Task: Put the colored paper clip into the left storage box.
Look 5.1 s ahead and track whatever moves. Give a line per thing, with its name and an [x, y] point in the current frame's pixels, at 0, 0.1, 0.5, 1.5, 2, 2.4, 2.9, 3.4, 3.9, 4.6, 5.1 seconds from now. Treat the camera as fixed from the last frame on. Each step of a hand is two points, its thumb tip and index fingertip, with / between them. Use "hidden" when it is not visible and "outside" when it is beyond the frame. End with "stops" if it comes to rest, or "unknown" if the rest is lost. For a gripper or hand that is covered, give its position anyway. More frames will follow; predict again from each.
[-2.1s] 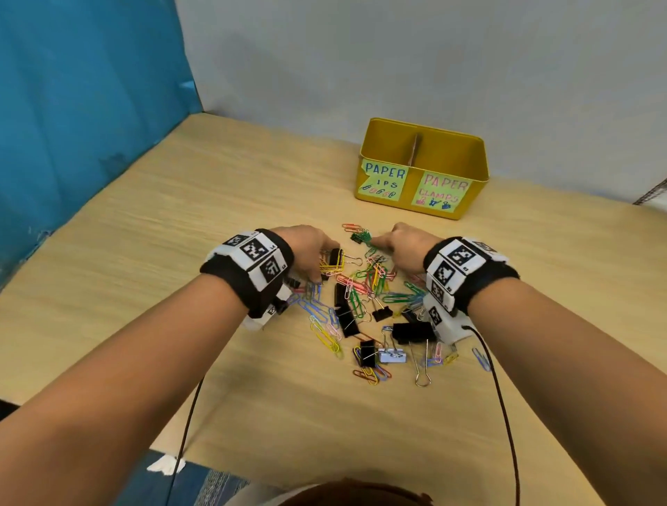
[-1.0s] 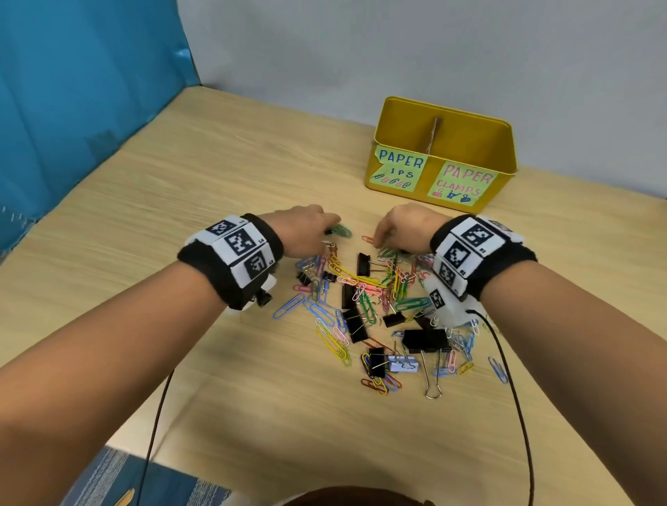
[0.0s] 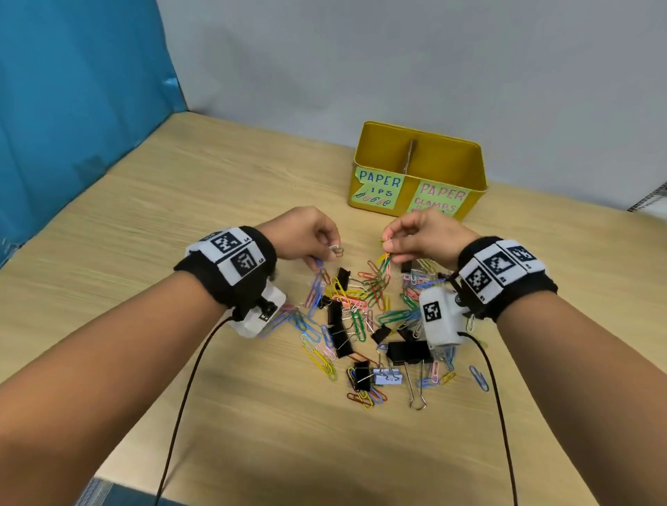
medium black binder clip: [343, 279] [343, 279] [343, 279] [342, 267] [341, 261] [334, 233] [331, 222] stops
tiny black binder clip: [308, 245] [308, 244] [309, 244] [313, 243] [294, 244] [267, 229] stops
tiny black binder clip: hidden hidden hidden hidden [278, 302] [284, 302] [287, 282] [290, 263] [293, 243] stops
medium black binder clip: [335, 313] [335, 313] [335, 313] [335, 313] [335, 313] [335, 313] [335, 313] [335, 313] [335, 313] [335, 313] [319, 316]
tiny black binder clip: hidden hidden hidden hidden hidden hidden [323, 302] [317, 296] [306, 308] [300, 317] [314, 272]
few linked colored paper clips: [384, 261] [388, 236] [393, 127] hidden hidden hidden hidden hidden hidden hidden hidden
few colored paper clips: [336, 251] [349, 216] hidden hidden hidden hidden hidden hidden hidden hidden hidden
left hand: [329, 258]/[334, 252] [343, 226]/[348, 217] [386, 130]/[385, 126] [315, 251]/[312, 235] [296, 252]/[299, 214] [274, 302]/[283, 297] [301, 266]/[319, 246] [309, 298]/[325, 281] [299, 297]/[294, 292] [263, 320]/[277, 310] [330, 323]/[326, 295]
right hand: [387, 248]/[385, 242] [393, 215]/[394, 208] [399, 113]/[399, 109] [316, 253]/[318, 238] [338, 245]/[322, 233] [343, 236]/[334, 221] [346, 252]/[333, 252] [338, 300]/[333, 301] [316, 285]/[297, 285] [296, 312]/[301, 298] [340, 292]/[332, 285]

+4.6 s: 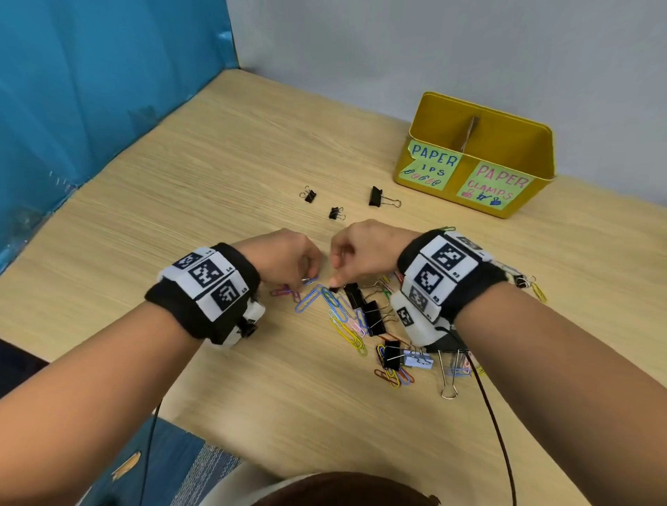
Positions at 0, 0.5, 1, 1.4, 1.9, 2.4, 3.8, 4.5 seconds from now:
medium black binder clip: [373, 318] [373, 318] [373, 318] [373, 318] [373, 318] [338, 362] stops
small black binder clip: [414, 317] [414, 317] [414, 317] [414, 317] [410, 313] [395, 316] [353, 377] [353, 377]
medium black binder clip: [354, 295] [354, 291] [339, 240] [339, 234] stops
tiny black binder clip: [335, 288] [353, 245] [363, 241] stops
pile of colored paper clips: hidden hidden [407, 288] [399, 294] [399, 273] [395, 270] hidden hidden
left hand: [297, 286]/[312, 279] [364, 298]/[362, 270] [335, 222]/[347, 222] [313, 329]/[318, 282] [366, 301]/[393, 283] [344, 349]/[356, 345] [306, 237]/[312, 232] [372, 253]/[379, 241]
right hand: [332, 282]/[338, 270] [377, 269]/[369, 261] [407, 254]/[381, 250] [389, 294]/[386, 271] [405, 297]/[409, 292] [397, 309]/[431, 298] [374, 304]/[376, 301] [411, 267]/[398, 274]

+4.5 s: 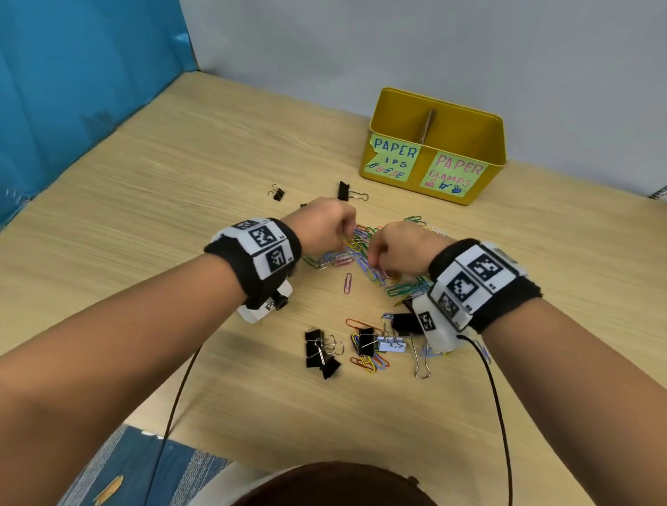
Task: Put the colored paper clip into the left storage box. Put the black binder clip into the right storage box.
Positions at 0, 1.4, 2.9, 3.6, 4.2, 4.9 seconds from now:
small black binder clip: hidden [416, 238] [416, 238] [407, 231] [383, 208] [377, 202]
small bunch of colored paper clips: [360, 248] [417, 106] hidden hidden hidden hidden
left hand: [342, 246]/[349, 234] [406, 108]/[413, 98] [327, 228]/[342, 220] [398, 263]/[420, 234] [385, 238]/[394, 208] [418, 272]/[439, 242]
right hand: [379, 256]/[368, 264] [419, 97]/[411, 97] [439, 216]/[420, 224] [434, 225]/[404, 217] [433, 234]/[395, 228] [458, 266]/[446, 265]

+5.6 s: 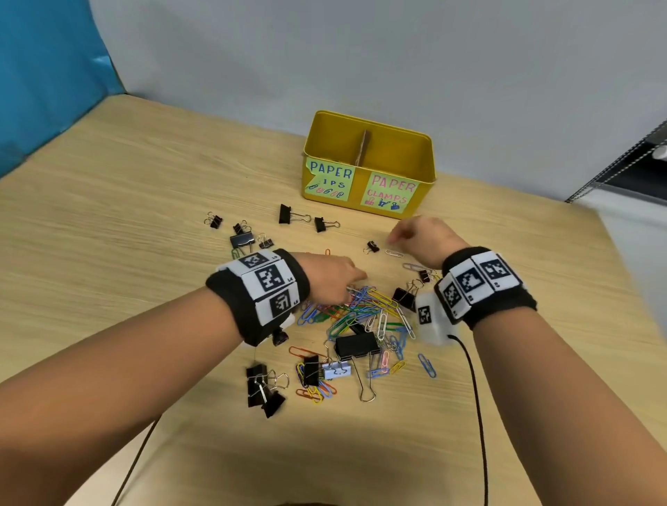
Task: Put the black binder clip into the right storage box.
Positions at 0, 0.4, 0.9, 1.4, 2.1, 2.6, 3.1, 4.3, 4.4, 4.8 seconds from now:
large black binder clip: [356, 345] [356, 345] [356, 345] [356, 345] [356, 345] [355, 346] [374, 383] [397, 416] stops
light blue binder clip: [336, 370] [336, 370] [336, 370] [336, 370] [336, 370] [336, 370] [334, 377] [358, 428] stops
medium black binder clip: [311, 370] [311, 370] [311, 370] [311, 370] [311, 370] [311, 370] [308, 373] [319, 414] stops
medium black binder clip: [256, 385] [256, 385] [256, 385] [256, 385] [256, 385] [256, 385] [256, 385] [256, 385] [267, 397] [245, 431]
medium black binder clip: [404, 298] [406, 297] [372, 249] [348, 226] [353, 233] stops
tiny black binder clip: [424, 276] [424, 276] [424, 276] [442, 256] [438, 258] stops
tiny black binder clip: hidden [429, 301] [429, 301] [429, 301] [429, 301] [472, 319] hidden [473, 320] stops
pile of colored paper clips: [362, 311] [362, 311] [362, 311] [362, 311] [363, 314] [335, 342] stops
left hand: [351, 297]/[365, 270] [355, 263]/[375, 240] [348, 255]/[380, 218] [372, 260]/[401, 230] [352, 296]/[359, 284] [368, 343]/[360, 339] [304, 384]/[315, 364] [255, 383]/[290, 371] [258, 397]/[287, 386] [260, 365]/[280, 350]
right hand: [399, 238]/[385, 240] [410, 294]/[412, 285] [426, 265]/[429, 260] [448, 256]/[455, 254] [420, 280]/[426, 272] [436, 305]/[434, 295] [385, 386]/[373, 358] [336, 362]/[330, 363] [322, 376]/[318, 363] [317, 340]/[310, 344]

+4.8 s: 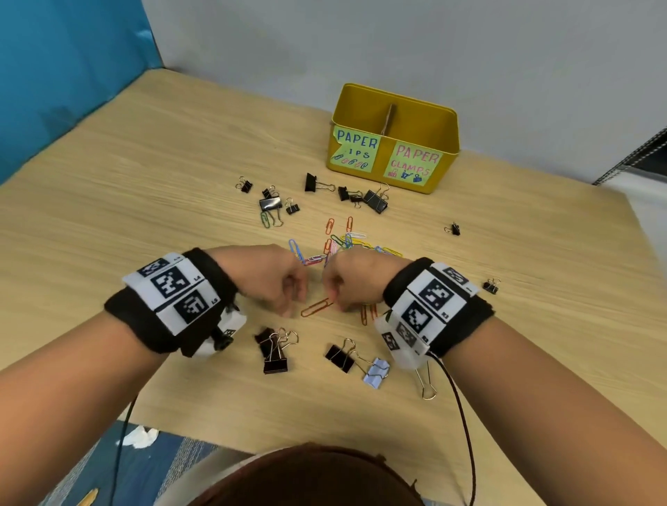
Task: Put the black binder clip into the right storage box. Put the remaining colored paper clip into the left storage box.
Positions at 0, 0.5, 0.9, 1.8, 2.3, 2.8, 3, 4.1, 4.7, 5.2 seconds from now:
tangled bunch of colored paper clips: hidden [379, 258] [379, 258] [369, 258] [377, 252] [373, 221] [381, 162] hidden hidden hidden
pile of colored paper clips: [354, 245] [395, 270] [392, 267] [372, 269] [390, 279] [360, 260] [360, 260] [375, 249] [392, 260] hidden
left hand: [286, 313]/[305, 303] [333, 286]/[349, 288] [350, 302]/[369, 296] [329, 268]/[350, 242] [356, 252]/[364, 242] [343, 222]/[352, 217] [350, 175]/[359, 164] [353, 270]/[361, 270] [361, 265]/[384, 258] [374, 264]/[378, 263]
right hand: [340, 294]/[332, 299] [463, 313]/[449, 314] [417, 307]/[405, 305] [393, 299]/[403, 294] [382, 267]/[381, 245] [404, 227]/[397, 221] [409, 164]/[409, 153] [390, 273]/[389, 272] [406, 247]/[405, 245] [389, 286]/[389, 279]

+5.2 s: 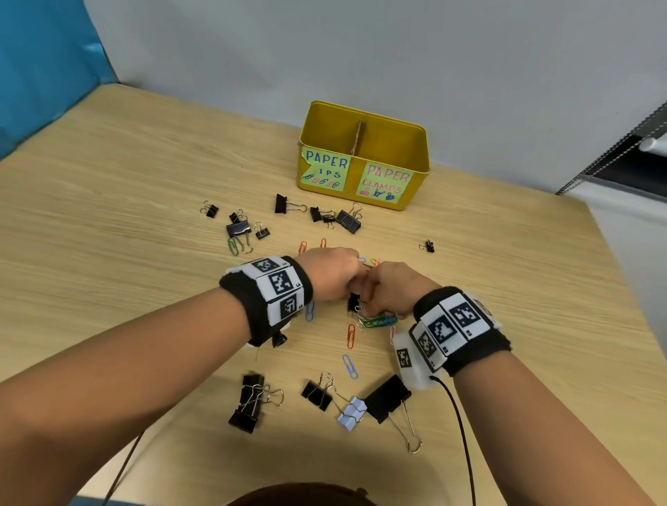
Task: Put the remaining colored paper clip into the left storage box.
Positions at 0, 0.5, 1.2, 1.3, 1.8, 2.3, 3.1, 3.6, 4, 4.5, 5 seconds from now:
small black binder clip: [354, 303] [343, 270] [317, 334] [306, 352] stops
bunch of blue, green and white paper clips: hidden hidden hidden hidden hidden [334, 282] [342, 284] [346, 274] [347, 269] [350, 127] hidden
pile of colored paper clips: hidden hidden [325, 277] [320, 275] [329, 279] [344, 285] [350, 294] [345, 291] stops
left hand: [349, 289]/[353, 287] [341, 281]/[340, 278] [295, 303]/[319, 263] [297, 292]/[317, 257] [282, 287]/[284, 279] [274, 275]/[284, 283] [319, 322]/[326, 259] [328, 294]/[328, 261] [323, 273]/[321, 268] [331, 136]/[325, 127] [335, 137]/[319, 131]
right hand: [366, 311]/[366, 303] [347, 282]/[354, 274] [335, 322]/[328, 321] [337, 306]/[328, 303] [351, 356]/[338, 356] [411, 345]/[404, 347] [391, 356]/[391, 317] [355, 304]/[353, 247] [359, 279]/[358, 264] [358, 129]/[368, 115] [354, 123]/[344, 111]

